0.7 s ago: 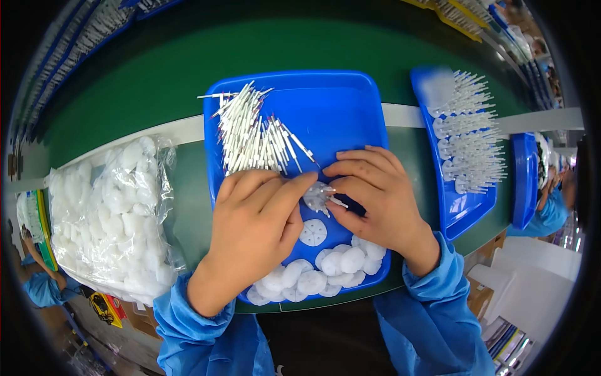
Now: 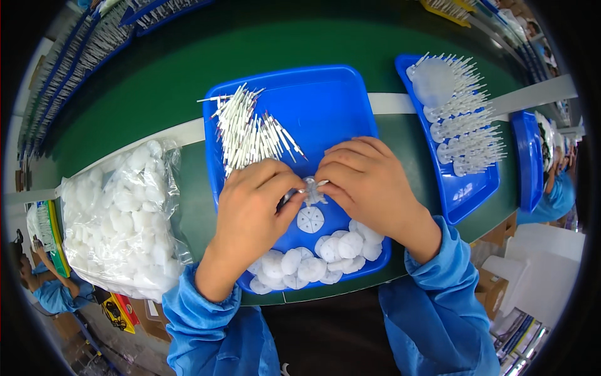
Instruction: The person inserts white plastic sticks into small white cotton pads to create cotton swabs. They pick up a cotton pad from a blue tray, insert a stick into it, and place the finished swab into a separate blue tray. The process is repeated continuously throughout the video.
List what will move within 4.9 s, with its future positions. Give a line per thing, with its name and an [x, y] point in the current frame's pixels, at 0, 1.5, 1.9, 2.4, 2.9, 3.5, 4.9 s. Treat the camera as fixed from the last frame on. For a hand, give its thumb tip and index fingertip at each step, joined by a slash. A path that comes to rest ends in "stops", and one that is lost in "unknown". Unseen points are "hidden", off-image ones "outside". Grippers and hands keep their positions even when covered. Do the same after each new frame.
white plastic disc fitted with sticks: [313, 192] [451, 183] [453, 175] stops
white perforated round disc: [310, 219] [310, 219] [310, 219] [303, 185] [266, 156] [264, 156] [273, 169]
thin white plastic stick: hidden hidden hidden [306, 124] [298, 156] [297, 158] hidden
left hand: [299, 197]/[296, 187] [245, 216]/[250, 208] [300, 231]/[312, 202] [299, 198]/[307, 172] [269, 170]/[263, 140] [263, 170]/[268, 140] [288, 185]/[275, 147]
right hand: [328, 189]/[326, 178] [444, 202]/[450, 197] [392, 216]/[398, 211] [322, 136]/[308, 118] [303, 162]/[298, 148] [300, 174]/[298, 157] [296, 172]/[289, 145]

